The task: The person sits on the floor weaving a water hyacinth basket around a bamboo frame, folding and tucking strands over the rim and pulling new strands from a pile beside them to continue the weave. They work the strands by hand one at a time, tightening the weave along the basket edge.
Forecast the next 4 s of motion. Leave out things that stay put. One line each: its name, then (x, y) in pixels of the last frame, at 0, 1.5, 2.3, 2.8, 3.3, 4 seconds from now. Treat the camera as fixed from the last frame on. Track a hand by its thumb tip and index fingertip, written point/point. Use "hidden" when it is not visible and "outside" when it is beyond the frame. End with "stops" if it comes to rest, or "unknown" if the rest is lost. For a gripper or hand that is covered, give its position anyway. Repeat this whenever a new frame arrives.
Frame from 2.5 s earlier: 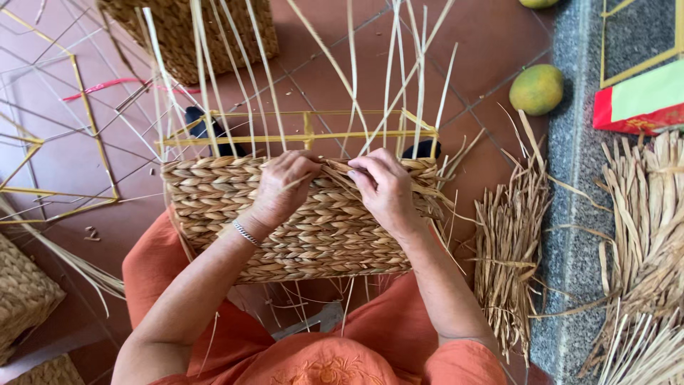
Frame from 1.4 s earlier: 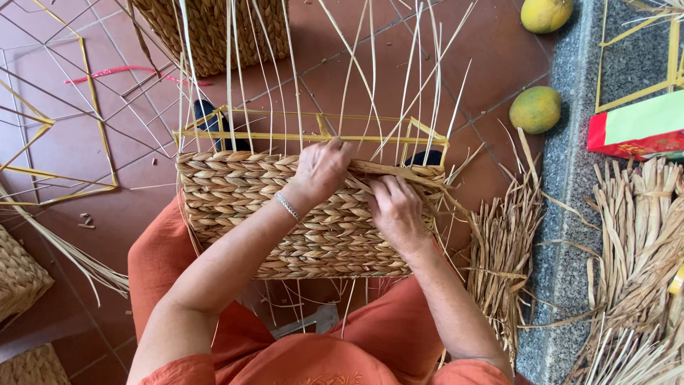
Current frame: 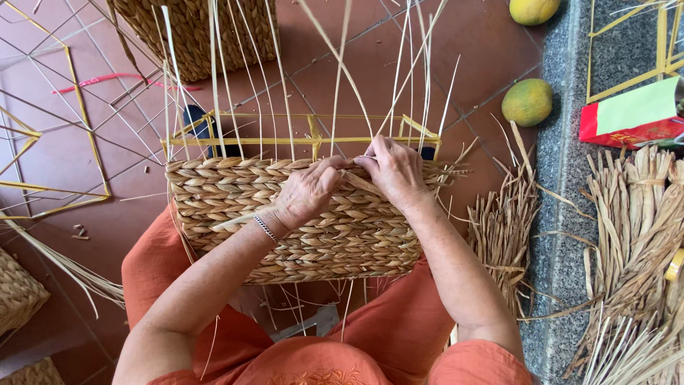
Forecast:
left hand: (331, 181)/(338, 171) (355, 177)/(360, 167) (342, 171)/(350, 163) (354, 155)/(356, 132) (362, 162)/(371, 150) (377, 182)/(369, 168)
right hand: (359, 159)/(373, 152) (394, 141)/(397, 136) (364, 158)/(379, 156) (396, 169)/(410, 166) (394, 195)/(394, 180) (405, 149)/(399, 154)

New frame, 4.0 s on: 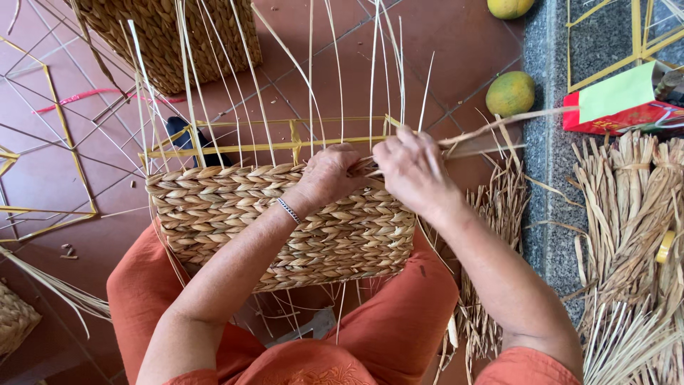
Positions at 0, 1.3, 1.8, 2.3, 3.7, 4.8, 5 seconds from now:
left hand: (366, 183)/(356, 169) (349, 153)/(354, 144) (352, 165)/(365, 150) (369, 181)/(362, 169) (361, 159)/(363, 146) (375, 158)/(376, 150) (365, 168)/(365, 162)
right hand: (390, 148)/(385, 153) (414, 165)/(427, 167) (399, 194)/(400, 183) (398, 153)/(398, 152) (396, 181)/(396, 176) (395, 159)/(398, 153) (386, 158)/(402, 154)

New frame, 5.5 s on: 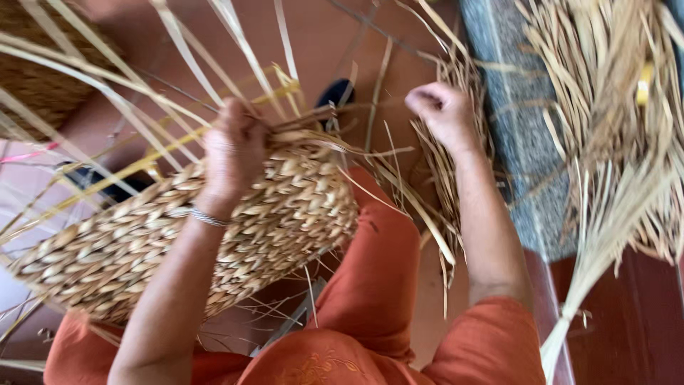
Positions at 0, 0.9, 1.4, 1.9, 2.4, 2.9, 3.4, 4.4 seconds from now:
partly woven water hyacinth basket on yellow frame: (198, 225) (218, 215) (201, 223) stops
dried water hyacinth strand: hidden (432, 149) (444, 87) (318, 120) (309, 127) (304, 124) (312, 121) (322, 118)
left hand: (256, 119)/(254, 116) (229, 135)/(220, 127) (251, 132)/(245, 128) (270, 149)/(266, 143) (272, 158)/(272, 148) (270, 119)/(244, 88) (283, 111)/(286, 105) (291, 113)/(291, 105)
right hand: (408, 98)/(413, 92) (424, 149)/(423, 143) (448, 102)/(454, 94) (295, 124)/(309, 116) (287, 134)/(310, 121) (312, 124)/(322, 110) (326, 139)/(325, 119) (318, 108)/(317, 98)

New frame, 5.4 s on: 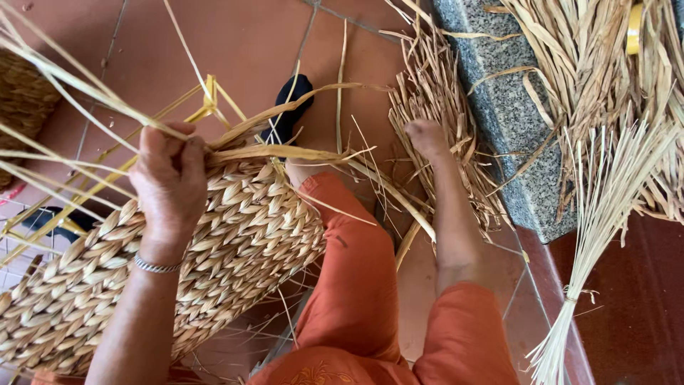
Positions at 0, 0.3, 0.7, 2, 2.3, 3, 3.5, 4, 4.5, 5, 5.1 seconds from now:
partly woven water hyacinth basket on yellow frame: (171, 257) (178, 261) (169, 263) (161, 264) (157, 260) (146, 270) (157, 264) (163, 262) (169, 255) (166, 256) (163, 258)
dried water hyacinth strand: (273, 154) (271, 159) (273, 159) (263, 129) (276, 123) hidden hidden hidden hidden hidden hidden
dried water hyacinth strand: hidden (361, 153) (358, 157) (319, 105) (292, 109) (278, 90) (220, 48) (244, 42) (233, 24) (279, 88) (281, 90)
left hand: (193, 136)/(182, 129) (187, 148)/(180, 145) (196, 148)/(186, 140) (243, 127)/(232, 121) (233, 124)/(214, 95) (258, 115)/(252, 122) (239, 119)/(211, 108) (251, 114)/(234, 112) (261, 135)/(251, 116) (261, 202)/(264, 167) (257, 230)/(261, 205)
right hand: (398, 118)/(401, 123) (366, 146)/(365, 142) (356, 142)/(364, 138) (252, 128)/(260, 113) (285, 150)/(290, 119) (289, 74)/(278, 67) (249, 81)/(226, 70) (281, 110)/(276, 106) (267, 102)/(263, 92) (289, 78)/(297, 73) (291, 73)/(295, 70)

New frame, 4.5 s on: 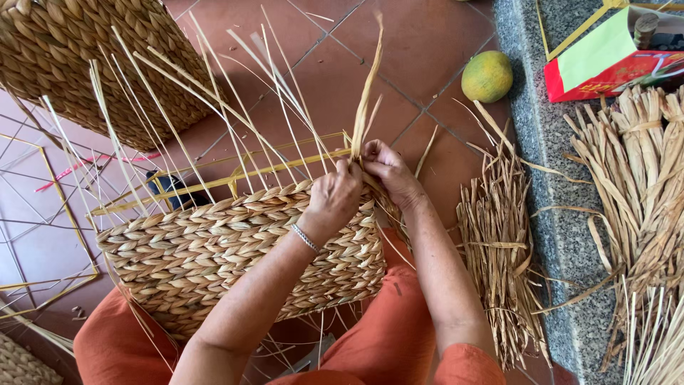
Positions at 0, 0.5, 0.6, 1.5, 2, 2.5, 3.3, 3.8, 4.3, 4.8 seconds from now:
dried water hyacinth strand: (364, 102) (374, 154) (375, 156) (389, 143) (441, 148) (449, 134) (449, 167) (423, 161) (387, 196) (408, 240)
left hand: (346, 183)/(345, 167) (332, 234)/(351, 206) (317, 256)/(332, 236) (308, 282)/(316, 269) (326, 231)/(336, 223) (370, 156)/(373, 152) (362, 155)/(355, 152) (352, 157)/(352, 152) (345, 167)/(352, 161) (359, 199)/(365, 182)
right hand: (363, 161)/(363, 153) (387, 150)/(395, 149) (391, 148)/(395, 146) (422, 130)/(411, 144) (508, 157)/(499, 151) (493, 167)/(483, 168) (386, 188)/(378, 197) (373, 168)/(366, 166) (365, 146)/(362, 146) (357, 147)/(356, 152)

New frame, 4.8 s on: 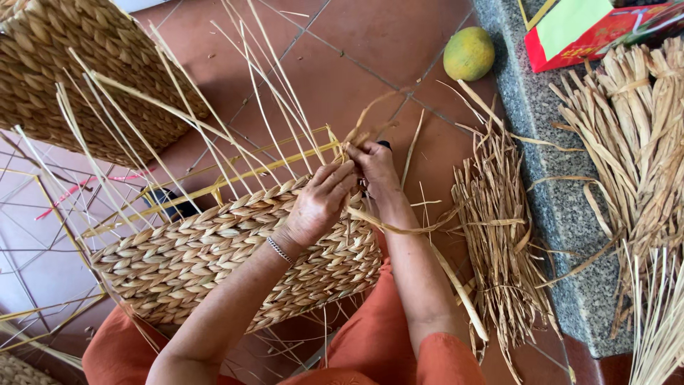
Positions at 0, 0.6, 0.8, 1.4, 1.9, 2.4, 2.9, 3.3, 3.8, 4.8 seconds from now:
partly woven water hyacinth basket on yellow frame: (239, 246) (240, 249) (241, 248) (242, 259) (272, 246) (267, 234) (250, 244) (243, 243) (235, 248) (244, 246)
dried water hyacinth strand: (385, 227) (380, 176) (382, 172) (405, 167) (446, 162) (446, 162) (446, 162) (446, 162) (446, 162) hidden
long dried water hyacinth strand: hidden hidden hidden hidden hidden (489, 248) (499, 268) (492, 243) (322, 222) (394, 151)
left hand: (350, 192)/(354, 174) (329, 163)/(340, 140) (330, 164)/(340, 145) (332, 168)/(333, 154) (322, 162)/(341, 152) (312, 141)/(304, 135) (260, 230)/(271, 213) (237, 224)/(231, 207) (311, 205)/(326, 199) (312, 167)/(314, 157)
right hand: (345, 141)/(344, 146) (360, 140)/(342, 146) (358, 137)/(338, 144) (362, 154)/(351, 142) (393, 181)/(388, 182) (474, 251)/(482, 235) (484, 265)/(485, 272) (495, 257)/(495, 251) (339, 235)/(335, 224) (391, 126)/(390, 125)

